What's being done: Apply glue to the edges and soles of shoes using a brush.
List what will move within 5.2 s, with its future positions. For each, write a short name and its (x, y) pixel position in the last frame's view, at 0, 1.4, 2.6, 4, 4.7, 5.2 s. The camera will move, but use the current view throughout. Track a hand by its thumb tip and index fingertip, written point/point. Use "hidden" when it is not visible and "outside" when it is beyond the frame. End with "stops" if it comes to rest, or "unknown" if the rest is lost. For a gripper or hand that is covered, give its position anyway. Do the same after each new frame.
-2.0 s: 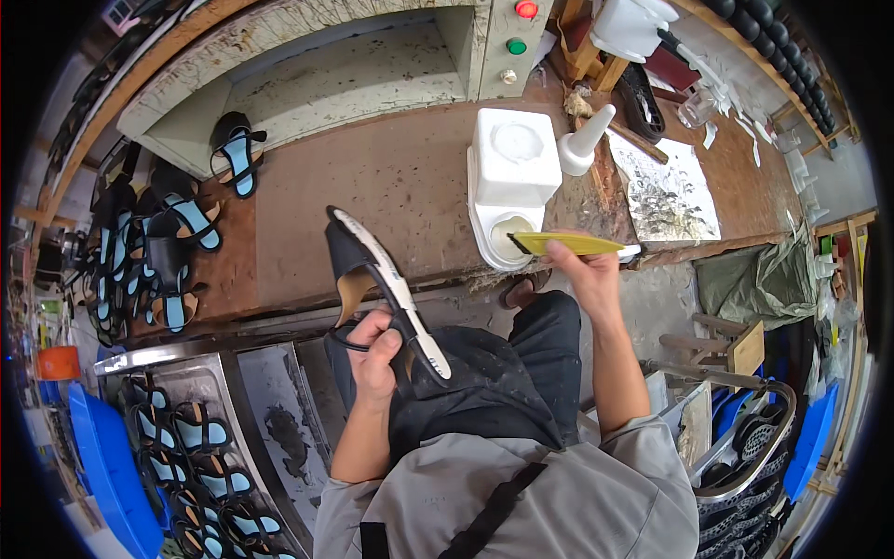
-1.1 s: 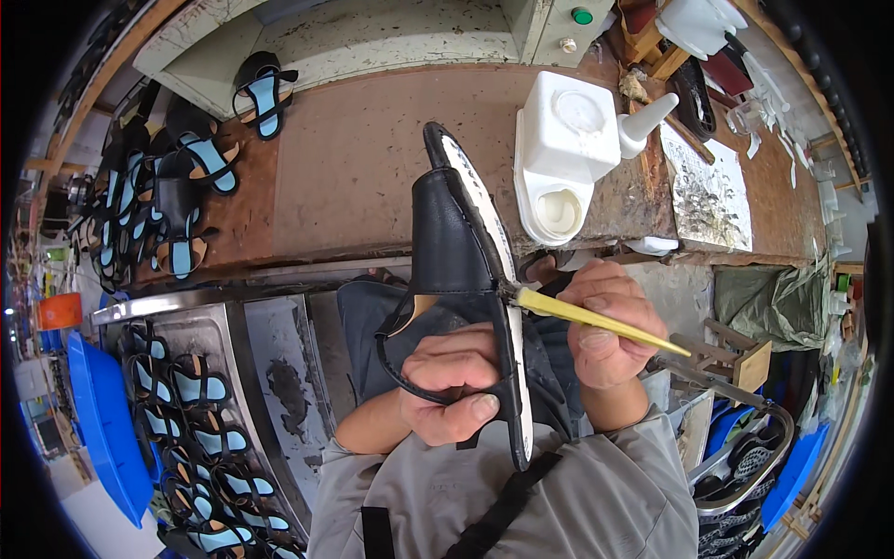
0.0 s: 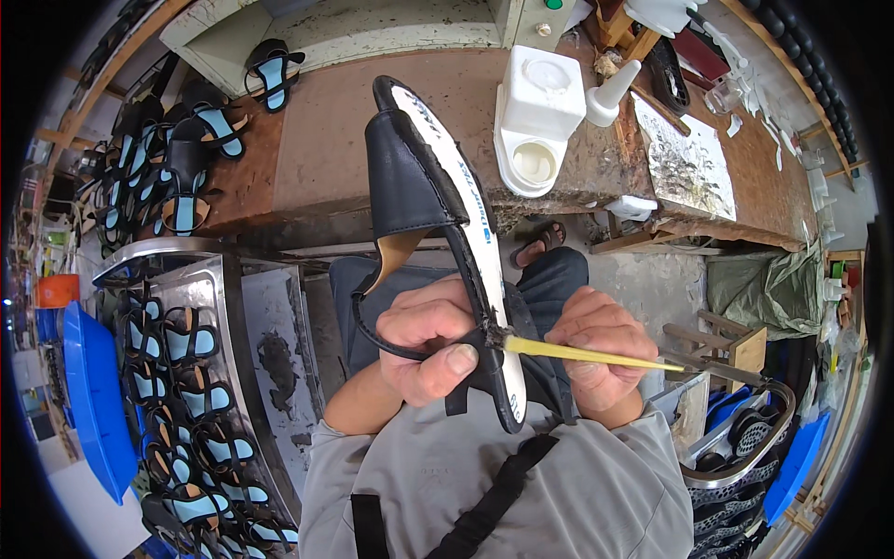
yellow glue brush: (580, 354) (593, 318) (564, 383) (583, 78) outside outside
black sandal with white sole: (447, 245) (462, 274) (418, 246) outside hidden hidden
left hand: (469, 353)/(467, 347) (473, 395)/(468, 388) (429, 356)/(436, 348) (437, 108)/(444, 82) unknown
right hand: (557, 363)/(567, 340) (556, 323)/(585, 300) (545, 393)/(545, 374) (545, 65)/(544, 89) unknown

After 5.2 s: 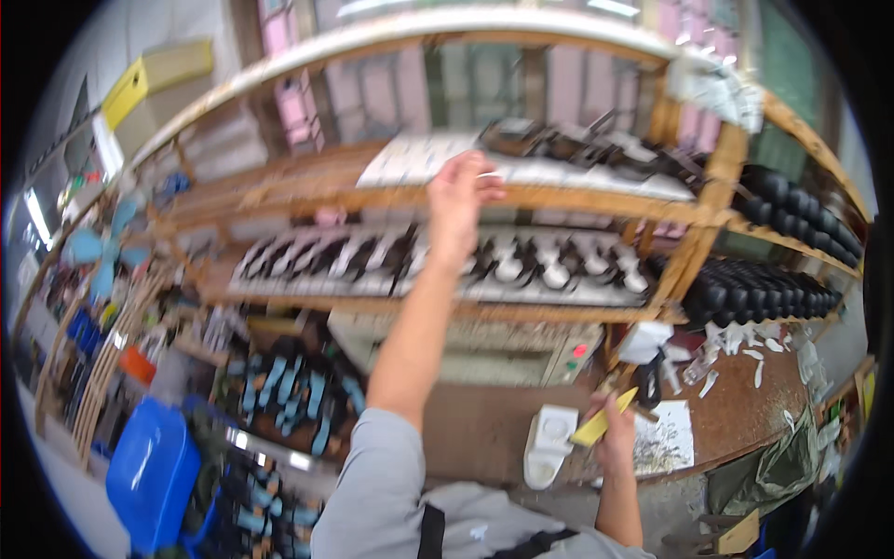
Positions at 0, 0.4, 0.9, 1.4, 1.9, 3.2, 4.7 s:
yellow glue brush: (601, 419) (576, 410) (562, 434) (525, 432) (571, 414) (560, 394) (490, 475)
left hand: (476, 155)/(484, 159) (430, 422)/(420, 411) (391, 402)/(386, 395) (422, 498)/(421, 491) (459, 459)/(450, 448) (479, 445)/(458, 404) outside
right hand: (612, 396)/(597, 401) (582, 406)/(574, 402) (574, 430)/(563, 434) (525, 434)/(522, 438) (571, 416)/(567, 417) (558, 396)/(554, 401) (497, 475)/(490, 479)

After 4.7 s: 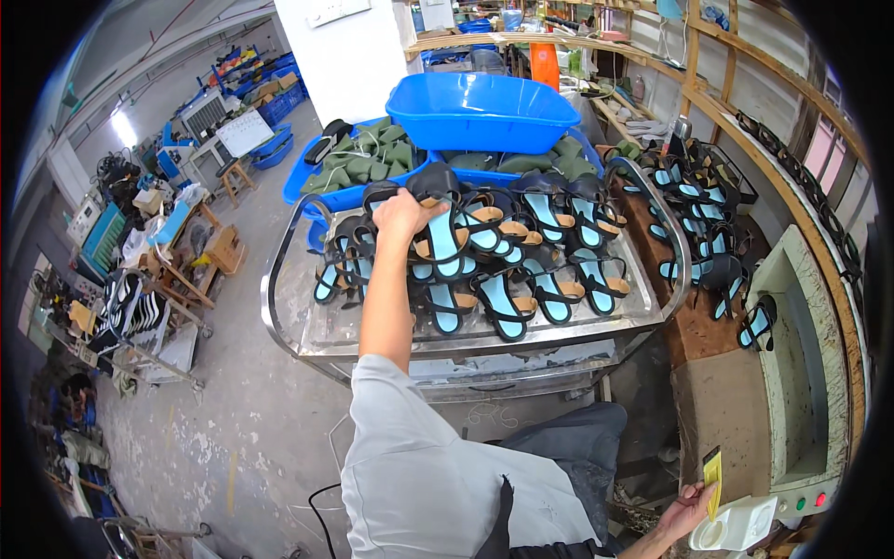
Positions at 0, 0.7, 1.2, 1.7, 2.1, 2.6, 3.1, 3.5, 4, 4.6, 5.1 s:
yellow glue brush: (712, 479) (700, 485) (699, 547) (705, 526) (702, 483) (698, 491) (700, 486) (697, 484) (693, 487) (694, 486) (689, 493)
pair of black and blue sandals: (440, 224) (445, 189) (758, 354) (749, 379) stops
bunch of black and blue sandals: hidden hidden hidden (484, 210) (466, 222) (460, 208) (434, 212) (406, 214) (417, 221) (391, 193) (585, 172)
left hand: (447, 211)/(405, 201) (432, 164)/(419, 149) (762, 337)/(776, 320) (696, 349)/(704, 307) (488, 207)/(446, 166) (472, 205)/(434, 175) (409, 211)/(400, 211) (383, 212)/(370, 208) (416, 205)/(395, 190) (370, 177)/(361, 172) (527, 101)/(540, 102)
right hand: (715, 487)/(706, 482) (706, 491)/(700, 486) (700, 549)/(697, 543) (705, 532)/(701, 525) (705, 488)/(695, 486) (702, 497)/(695, 491) (706, 490)/(700, 485) (701, 486)/(694, 483) (699, 491)/(691, 486) (699, 488)/(693, 483) (688, 495)/(687, 494)

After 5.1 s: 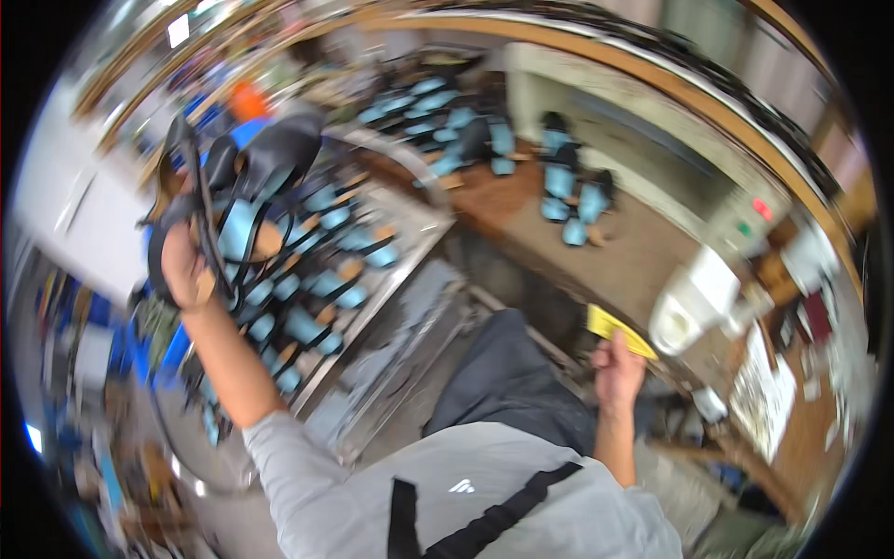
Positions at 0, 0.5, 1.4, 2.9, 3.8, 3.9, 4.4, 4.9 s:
yellow glue brush: (619, 331) (724, 355) (830, 253) (806, 239) (772, 298) (756, 319) (718, 340) (703, 368)
bunch of black and blue sandals: (240, 203) (613, 194) (606, 198) (659, 212) (659, 212) (659, 212) (640, 221) (622, 199)
black sandal with blue insole: hidden hidden hidden hidden hidden hidden (630, 172) (588, 115)
left hand: (181, 187)/(193, 176) (599, 195)/(587, 161) (609, 228)/(585, 188) (621, 229)/(618, 220) (647, 219)/(651, 201) (659, 229)/(672, 213) (595, 174)/(592, 166) (568, 131)/(563, 122)
right hand: (620, 333)/(618, 333) (727, 358)/(721, 356) (830, 249)/(823, 251) (806, 236)/(799, 239) (775, 298)/(767, 298) (758, 319)/(752, 317) (716, 345)/(719, 331) (703, 373)/(702, 358)

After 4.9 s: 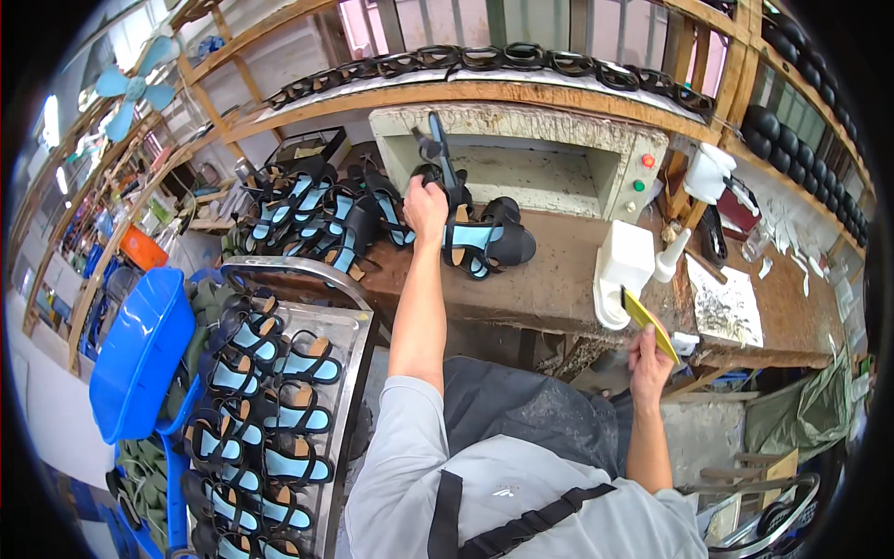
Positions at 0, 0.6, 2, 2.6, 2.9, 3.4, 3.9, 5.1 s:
yellow glue brush: (648, 323) (656, 304) (691, 178) (724, 212) (679, 236) (603, 274) (589, 283) (589, 276)
black sandal with blue insole: (439, 161) (470, 181) (594, 209) (651, 294) (621, 333) (584, 400) (571, 403) (618, 385)
left hand: (427, 184)/(418, 177) (453, 190)/(449, 172) (484, 208)/(483, 193) (575, 333)/(579, 302) (591, 383)/(593, 366) (531, 362)/(533, 358) (488, 356)/(509, 372) (582, 427)/(588, 418)
right hand: (651, 327)/(643, 315) (658, 309)/(651, 298) (709, 194)/(676, 215) (738, 231)/(716, 258) (685, 237)/(669, 264) (598, 280)/(593, 266) (587, 289)/(575, 278) (611, 276)/(605, 298)

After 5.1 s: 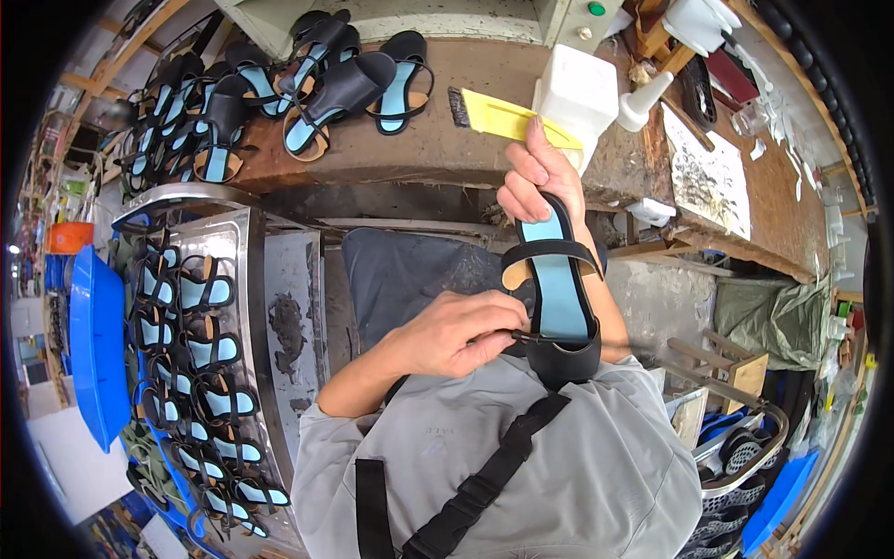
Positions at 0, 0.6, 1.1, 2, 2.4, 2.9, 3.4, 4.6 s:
yellow glue brush: (510, 120) (521, 117) (533, 118) (498, 104) (511, 117) (609, 166) (586, 174) (576, 218)
black sandal with blue insole: (556, 291) (536, 285) (543, 290) (491, 280) (489, 272) (442, 222) (468, 201) (493, 227)
left hand: (506, 341)/(513, 332) (463, 327)/(479, 318) (468, 336)/(481, 322) (493, 276)/(502, 256) (470, 259)/(503, 256) (411, 186)/(449, 184) (439, 169)/(472, 174) (467, 190)/(516, 196)
right hand: (548, 120)/(537, 154) (549, 120)/(535, 154) (563, 124)/(546, 147) (491, 103)/(475, 98) (503, 121)/(495, 103) (603, 164)/(599, 161) (576, 173)/(577, 171) (573, 226)/(573, 210)

